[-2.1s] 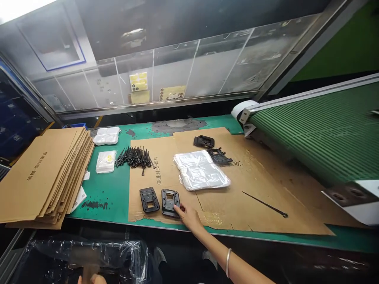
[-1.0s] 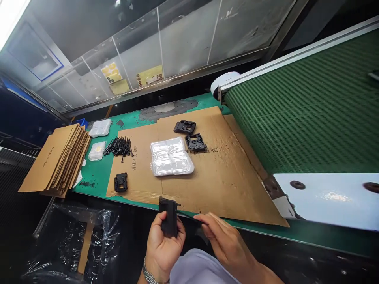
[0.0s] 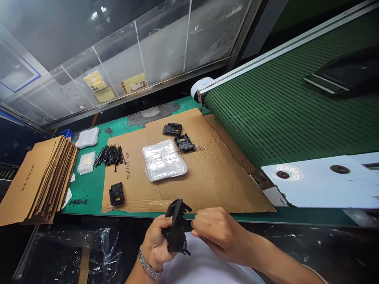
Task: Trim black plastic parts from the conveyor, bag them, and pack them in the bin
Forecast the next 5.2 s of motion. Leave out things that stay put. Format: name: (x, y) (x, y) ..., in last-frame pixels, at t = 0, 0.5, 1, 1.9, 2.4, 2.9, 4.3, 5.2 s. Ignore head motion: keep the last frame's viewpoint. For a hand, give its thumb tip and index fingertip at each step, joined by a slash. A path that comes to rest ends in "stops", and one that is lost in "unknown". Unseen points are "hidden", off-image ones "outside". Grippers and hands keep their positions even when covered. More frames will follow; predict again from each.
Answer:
black plastic part: (176, 226) (176, 232) (190, 265) (183, 258) (174, 211) (175, 231) (160, 222) (179, 192)
thin black trimming tool: (191, 224) (191, 238) (205, 233) (203, 236) (201, 230) (184, 217) (202, 186) (213, 186)
left hand: (177, 220)/(177, 221) (179, 223)/(175, 221) (192, 259)/(195, 250) (186, 247)/(192, 244) (171, 208)/(157, 188) (169, 211)/(166, 195) (164, 212)/(170, 203) (153, 198)/(155, 198)
right hand: (194, 229)/(205, 243) (197, 237)/(207, 254) (210, 230)/(227, 249) (218, 247)/(223, 264) (185, 228)/(185, 225) (191, 216)/(201, 232) (203, 187)/(200, 186) (171, 199)/(172, 205)

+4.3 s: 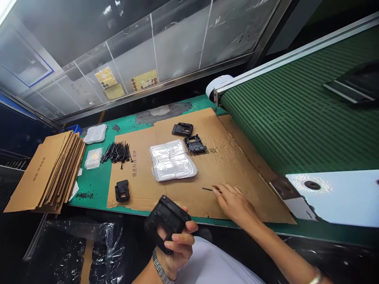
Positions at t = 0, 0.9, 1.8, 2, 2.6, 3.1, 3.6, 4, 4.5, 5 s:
black plastic part: (167, 223) (187, 194) (190, 201) (190, 201) (190, 201) (190, 201) (190, 201) (190, 201) (185, 195) (197, 220)
thin black trimming tool: (213, 190) (227, 192) stops
clear plastic bag: hidden hidden (171, 159) (170, 160) (163, 166) (170, 183) (187, 185) (177, 192) (166, 191) (169, 191)
left hand: (173, 213)/(179, 205) (160, 198)/(161, 198) (157, 172)/(157, 166) (156, 170)/(156, 165) (157, 163)/(159, 161) (162, 172)/(162, 177) (182, 194)/(178, 194) (166, 190)/(162, 193) (153, 194)/(158, 189) (157, 195)/(161, 192)
right hand: (215, 191)/(211, 190) (179, 200)/(180, 207) (164, 168)/(163, 168) (163, 168)/(162, 170) (160, 163)/(164, 168) (172, 181)/(181, 188) (172, 196)/(184, 199) (179, 184)/(185, 189) (177, 200)/(176, 195) (206, 219)/(204, 222)

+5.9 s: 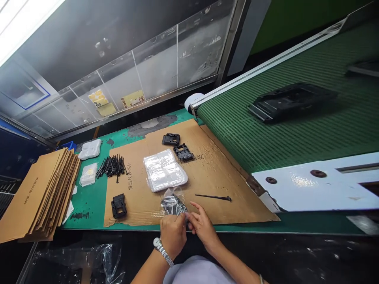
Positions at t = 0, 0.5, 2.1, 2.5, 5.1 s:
black plastic part: (175, 209) (172, 207) (241, 257) outside hidden
clear plastic bag: (174, 203) (176, 204) (274, 276) outside hidden
black plastic part: (290, 101) (290, 101) (290, 101) (290, 101) (241, 129)
left hand: (181, 219)/(184, 214) (194, 228)/(199, 223) (267, 256)/(265, 261) unknown
right hand: (185, 211)/(188, 203) (183, 209)/(183, 191) outside outside (283, 128)/(270, 138)

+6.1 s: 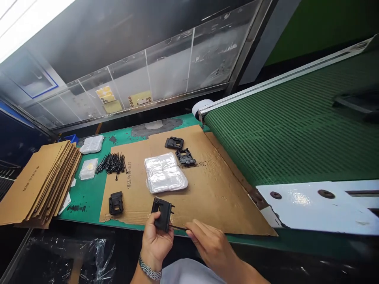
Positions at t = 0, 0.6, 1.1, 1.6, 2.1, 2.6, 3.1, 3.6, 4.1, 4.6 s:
thin black trimming tool: (181, 228) (180, 212) (178, 228) (180, 233) (185, 245) (188, 252) (182, 236) (196, 278) (184, 246) (198, 245)
black plastic part: (162, 214) (167, 232) (161, 228) (169, 234) (175, 250) (176, 246) (189, 276) (181, 278) (182, 275) (180, 238)
left hand: (160, 213)/(158, 211) (164, 228)/(165, 227) (158, 224)/(157, 223) (165, 228)/(163, 228) (175, 243)/(176, 230) (177, 242)/(175, 225) (181, 262)/(183, 239) (175, 260)/(180, 242) (174, 259)/(182, 242) (177, 236)/(172, 213)
right hand: (189, 228)/(187, 233) (188, 217)/(192, 230) (184, 233)/(179, 240) (185, 235)/(189, 249) (189, 245)/(196, 261) (197, 250)/(203, 270) (193, 238)/(204, 255) (204, 274)/outside (194, 251)/(203, 273) (184, 250)/(184, 248)

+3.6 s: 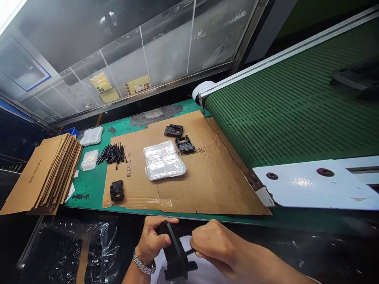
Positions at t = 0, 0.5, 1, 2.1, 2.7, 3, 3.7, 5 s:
thin black trimming tool: (189, 252) (178, 225) (192, 224) (174, 232) (182, 185) (195, 183) (200, 185) (200, 185)
black plastic part: (176, 252) (177, 250) (175, 218) (161, 224) (144, 223) (144, 216) (167, 198) (169, 192)
left hand: (170, 237)/(176, 222) (169, 236)/(178, 222) (173, 217)/(168, 196) (154, 207)/(155, 197) (150, 211)/(159, 206) (153, 210)/(158, 205) (163, 206)/(168, 211) (154, 157)/(154, 152)
right hand: (196, 248)/(212, 268) (187, 229)/(195, 247) (178, 228)/(179, 227) (181, 229)/(190, 245) (189, 187)/(189, 192) (198, 187)/(199, 187) (166, 191)/(163, 189) (151, 148)/(154, 153)

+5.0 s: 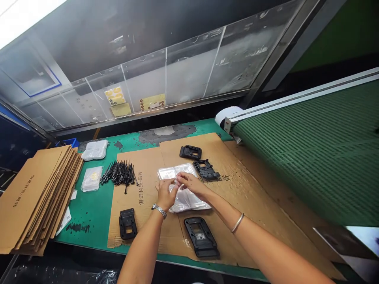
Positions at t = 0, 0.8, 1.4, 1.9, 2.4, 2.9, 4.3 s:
black plastic part: (201, 237) (201, 237) (201, 237) (201, 237) (216, 255) (203, 251) (194, 244)
clear plastic bag: (179, 186) (195, 211) (198, 227) (187, 230) (178, 230) (189, 232) (212, 260)
left hand: (177, 186)/(176, 180) (178, 199)/(176, 193) (186, 225)/(181, 226) (172, 229)/(173, 219) (162, 230)/(164, 223) (179, 250)/(183, 237) (187, 235)/(186, 233)
right hand: (175, 175)/(177, 181) (204, 218)/(213, 225) (208, 216)/(213, 225) (190, 240)/(185, 237) (226, 267)/(222, 268) (212, 255)/(210, 256) (237, 259)/(227, 261)

